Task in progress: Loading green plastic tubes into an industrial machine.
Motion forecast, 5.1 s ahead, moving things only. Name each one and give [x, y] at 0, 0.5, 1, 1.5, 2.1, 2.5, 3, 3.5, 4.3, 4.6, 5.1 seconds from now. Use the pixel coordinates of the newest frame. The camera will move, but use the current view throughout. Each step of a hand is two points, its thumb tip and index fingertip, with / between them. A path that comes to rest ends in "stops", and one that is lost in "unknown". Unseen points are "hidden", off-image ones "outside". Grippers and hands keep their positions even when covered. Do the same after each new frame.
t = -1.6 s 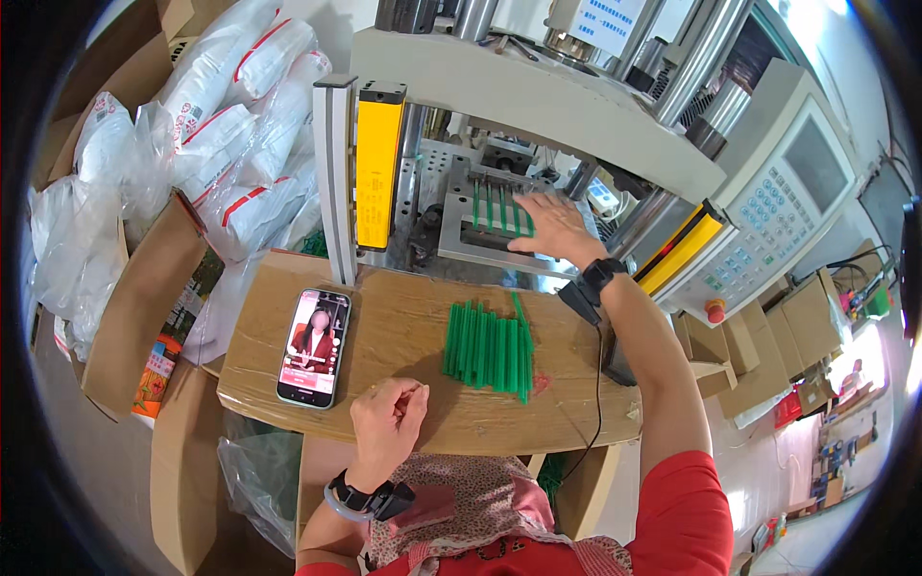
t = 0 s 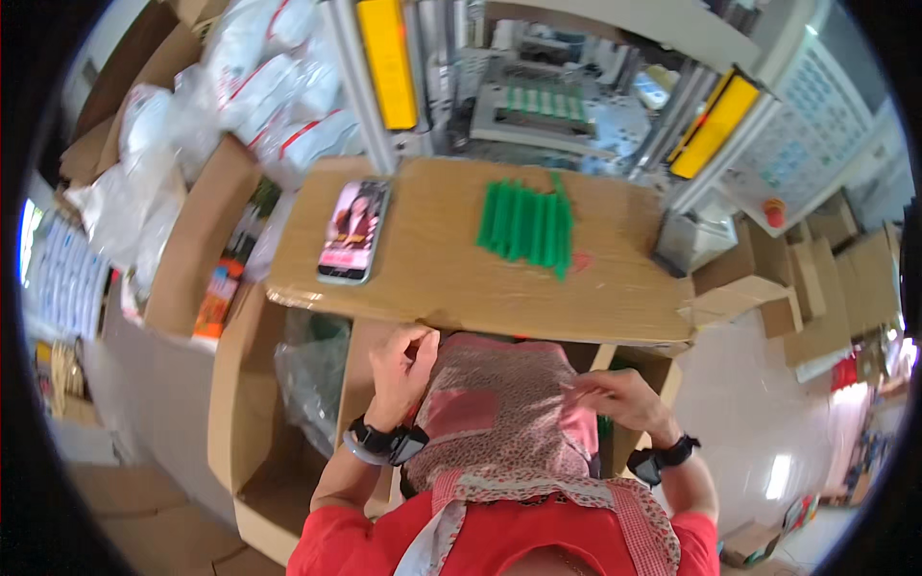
left hand: [421, 322]/[416, 327] [375, 309]/[379, 310] [377, 313]/[378, 313] [390, 325]/[388, 330] [365, 232]/[354, 206] [434, 250]/[430, 246] stops
right hand: [591, 383]/[582, 369] [651, 339]/[637, 342] [645, 341]/[637, 337] [615, 361]/[611, 361] [637, 350]/[640, 348] [656, 291]/[652, 291] stops

